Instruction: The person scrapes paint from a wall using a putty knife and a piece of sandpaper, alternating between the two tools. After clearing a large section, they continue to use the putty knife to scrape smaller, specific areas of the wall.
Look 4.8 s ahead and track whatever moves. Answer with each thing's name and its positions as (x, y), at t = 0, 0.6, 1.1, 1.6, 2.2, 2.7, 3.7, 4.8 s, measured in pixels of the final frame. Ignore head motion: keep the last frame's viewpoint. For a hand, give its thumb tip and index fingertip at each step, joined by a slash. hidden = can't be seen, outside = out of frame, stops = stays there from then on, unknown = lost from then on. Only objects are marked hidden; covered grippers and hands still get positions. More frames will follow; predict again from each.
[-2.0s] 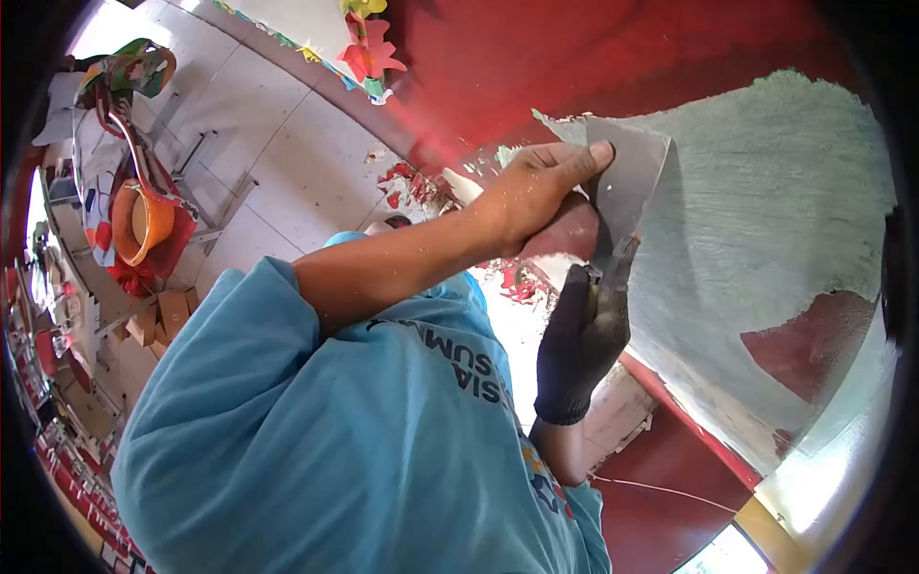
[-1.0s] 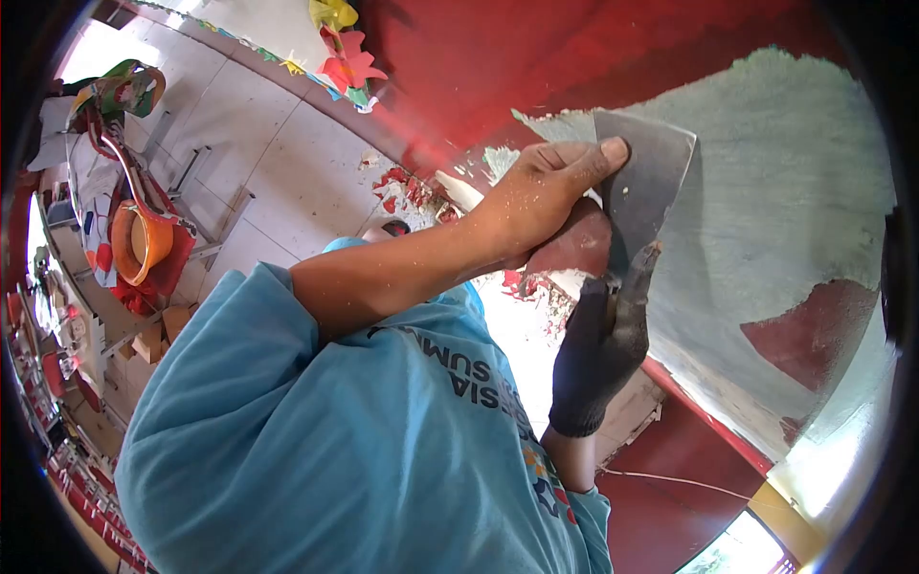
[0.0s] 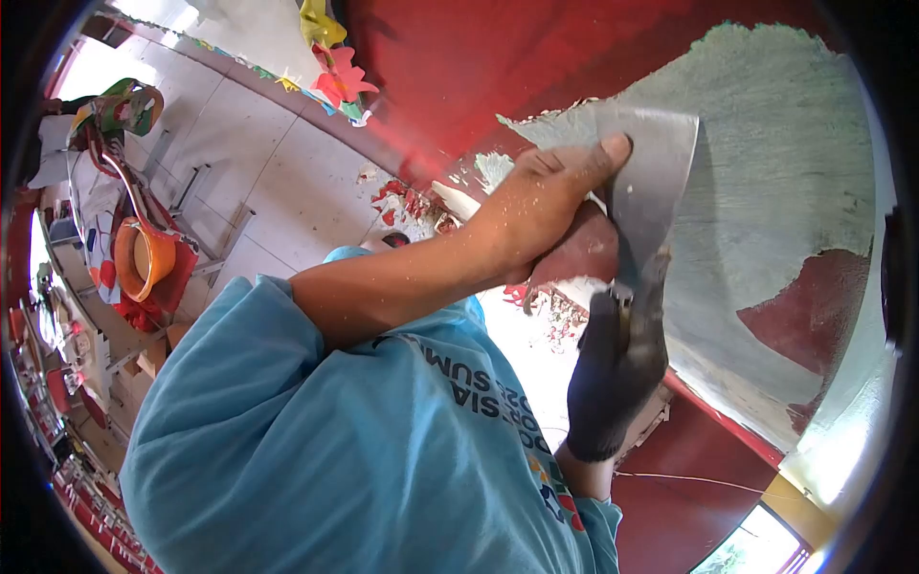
metal putty knife: (643, 218) (651, 215) (665, 210) (674, 225) (673, 230) (672, 210) (679, 230) (693, 204)
reddish-brown sandpaper piece: (582, 251) (589, 250) (598, 240) (602, 286) (600, 285) (611, 258) (606, 279) (626, 253)
left hand: (619, 135)/(640, 190) (627, 139)/(644, 190) (634, 118)/(658, 163) (660, 164)/(666, 213) (663, 171)/(660, 218) (666, 149)/(677, 196) (668, 150)/(668, 205) (686, 129)/(686, 187)
right hand: (607, 297)/(658, 248) (605, 297)/(657, 249) (624, 293)/(678, 243) (632, 315)/(682, 262) (624, 325)/(678, 260) (635, 313)/(685, 247) (621, 329)/(678, 271) (646, 303)/(701, 246)

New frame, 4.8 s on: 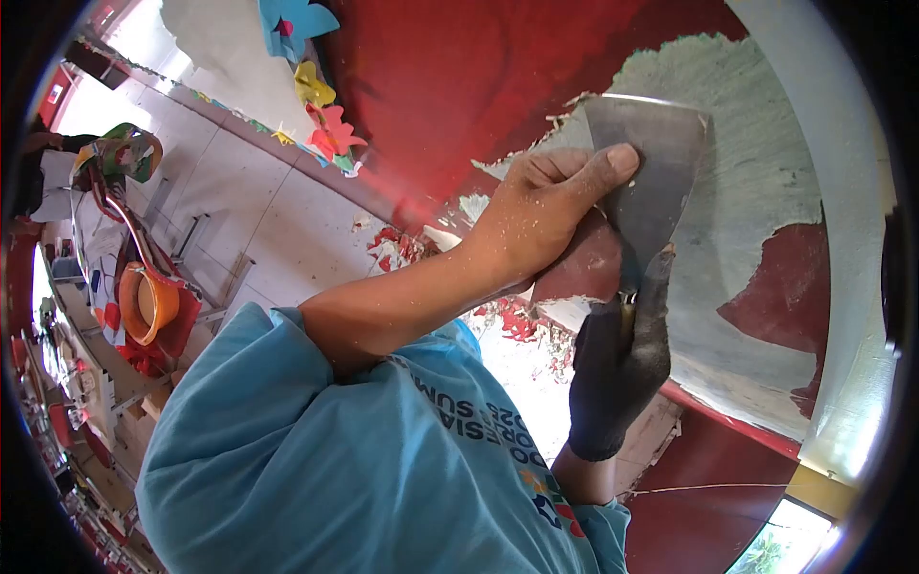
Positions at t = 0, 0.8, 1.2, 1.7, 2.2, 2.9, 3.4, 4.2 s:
metal putty knife: (643, 215) (645, 194) (569, 229) (670, 255) (435, 207) (441, 316) (485, 338) (546, 286)
reddish-brown sandpaper piece: (584, 267) (573, 262) (524, 287) (506, 302) (425, 297) (371, 292) (416, 316) (494, 325)
left hand: (623, 151)/(633, 201) (607, 132)/(621, 190) (538, 193)/(560, 248) (548, 245)/(543, 278) (462, 260)/(461, 276) (423, 279)/(419, 275) (473, 282)/(466, 284) (524, 245)/(543, 274)
right hand: (616, 311)/(660, 251) (607, 306)/(654, 246) (572, 302)/(598, 253) (684, 347)/(698, 283) (467, 246)/(463, 217) (452, 363)/(458, 335) (499, 391)/(506, 358) (546, 364)/(560, 313)

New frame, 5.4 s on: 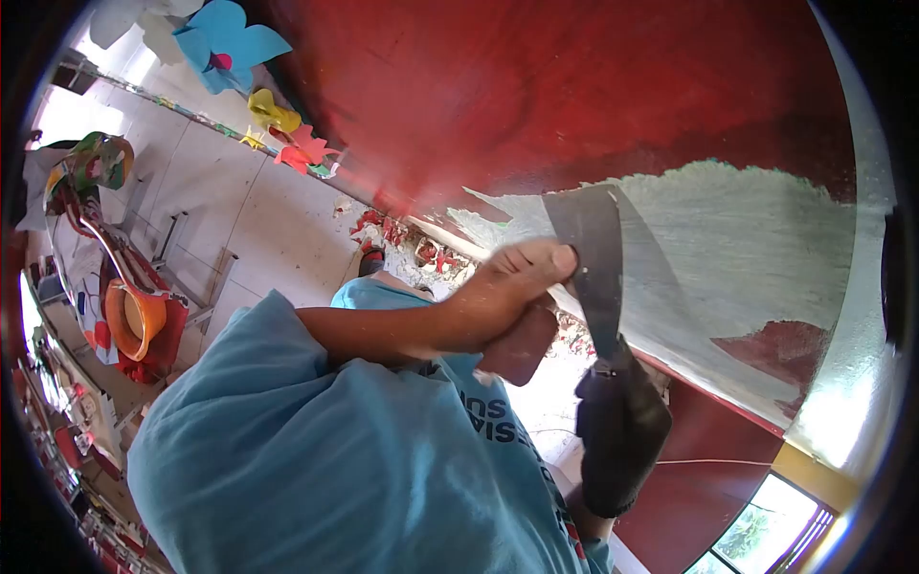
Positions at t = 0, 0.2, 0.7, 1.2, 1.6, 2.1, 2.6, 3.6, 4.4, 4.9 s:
metal putty knife: (599, 287) (595, 296) (646, 319) (635, 287) (632, 326) (575, 279) (564, 282) (554, 278) (544, 288) (523, 302)
reddish-brown sandpaper piece: (521, 344) (519, 350) (542, 374) (539, 354) (535, 364) (510, 323) (509, 319) (502, 312) (481, 319) (439, 262)
left hand: (563, 264)/(569, 289) (567, 258)/(572, 287) (618, 287)/(609, 309) (589, 249)/(595, 276) (600, 291)/(593, 309) (543, 238)/(555, 258) (534, 240)/(552, 260) (526, 237)/(545, 251) (505, 244)/(518, 264) (411, 179)/(449, 206)
right hand: (600, 385)/(604, 354) (581, 383)/(601, 345) (631, 409)/(648, 384) (632, 392)/(653, 362) (621, 404)/(636, 383) (572, 357)/(589, 335) (556, 355)/(574, 332) (546, 353)/(570, 313) (531, 350)/(547, 318) (528, 359)/(537, 328)

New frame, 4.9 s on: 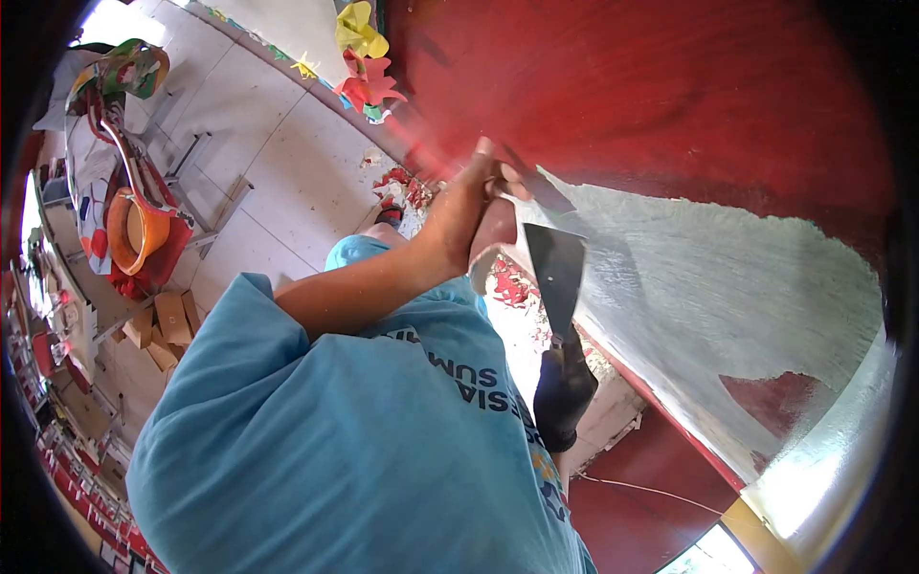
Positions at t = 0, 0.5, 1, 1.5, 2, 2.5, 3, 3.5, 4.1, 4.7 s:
metal putty knife: (557, 294) (595, 301) (586, 285) (582, 279) (576, 272) (600, 289) (577, 266) (588, 283) (589, 263) (569, 286)
reddish-brown sandpaper piece: (494, 234) (531, 303) (521, 324) (524, 330) (522, 327) (537, 341) (517, 325) (527, 338) (524, 319) (521, 311)
left hand: (487, 142)/(517, 180) (579, 233)/(590, 273) (572, 237)/(587, 283) (577, 247)/(585, 291) (564, 240)/(578, 291) (588, 252)/(590, 302) (566, 231)/(575, 282) (581, 257)/(590, 294) (569, 224)/(594, 281) (560, 245)/(569, 277)
right hand: (549, 351)/(565, 323) (587, 369)/(608, 332) (578, 354)/(599, 314) (575, 351)/(597, 313) (564, 340)/(589, 304) (581, 353)/(609, 314) (576, 337)/(599, 290) (586, 363)/(599, 328) (597, 333)/(612, 303) (561, 334)/(570, 319)

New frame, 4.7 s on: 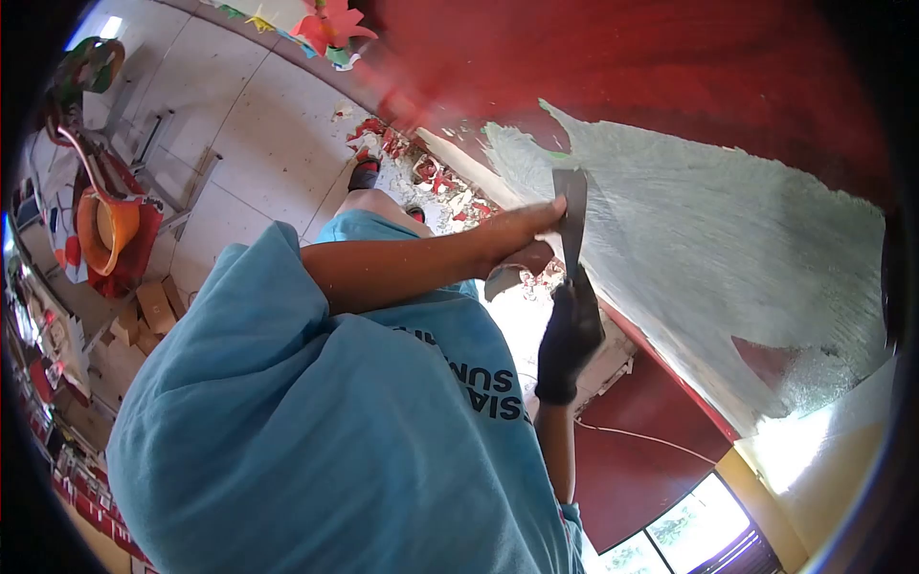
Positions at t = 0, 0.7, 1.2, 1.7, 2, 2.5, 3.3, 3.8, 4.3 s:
metal putty knife: (572, 237) (555, 216) (552, 217) (553, 211) (536, 217) (514, 213) (486, 301) (454, 354) (512, 317)
reddish-brown sandpaper piece: (520, 265) (510, 246) (510, 244) (485, 240) (466, 257) (441, 264) (384, 294) (334, 336) (334, 279)
left hand: (562, 191)/(572, 227) (544, 182)/(547, 213) (544, 188)/(551, 216) (541, 195)/(536, 211) (523, 252)/(536, 245) (507, 247)/(519, 243) (435, 274)/(422, 278) (352, 348)/(366, 307) (351, 277)/(363, 274)
right hand: (564, 289)/(573, 272) (548, 262)/(555, 245) (534, 261)/(555, 241) (544, 257)/(549, 238) (528, 264)/(516, 256) (499, 268)/(507, 231) (467, 346)/(451, 332) (433, 389)/(423, 375) (474, 358)/(476, 335)

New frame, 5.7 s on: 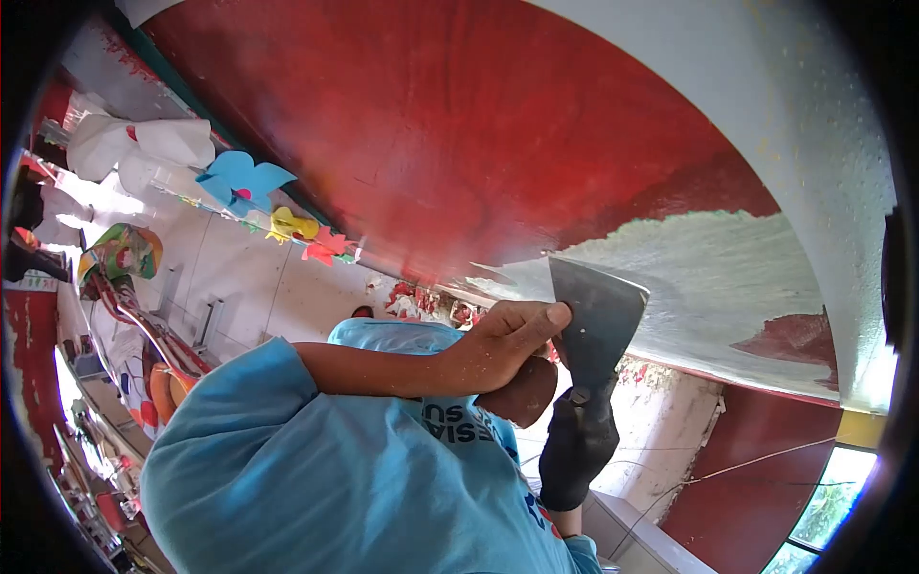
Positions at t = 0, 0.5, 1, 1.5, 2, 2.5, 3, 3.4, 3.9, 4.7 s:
metal putty knife: (595, 344) (585, 342) (581, 330) (585, 348) (588, 335) (590, 332) (588, 330) (585, 331) (582, 326) (575, 321)
left hand: (558, 307)/(572, 344) (548, 303)/(556, 346) (541, 292)/(560, 340) (553, 311)/(558, 360) (558, 306)/(569, 354) (559, 295)/(566, 348) (553, 292)/(565, 343) (548, 294)/(560, 349) (544, 287)/(561, 335) (527, 285)/(548, 327)
right hand: (558, 404)/(588, 368) (547, 398)/(578, 367) (547, 380)/(586, 347) (543, 399)/(580, 366) (558, 387)/(600, 354) (551, 385)/(586, 352) (556, 384)/(596, 349) (545, 389)/(585, 351) (545, 388)/(581, 351) (541, 379)/(584, 341)

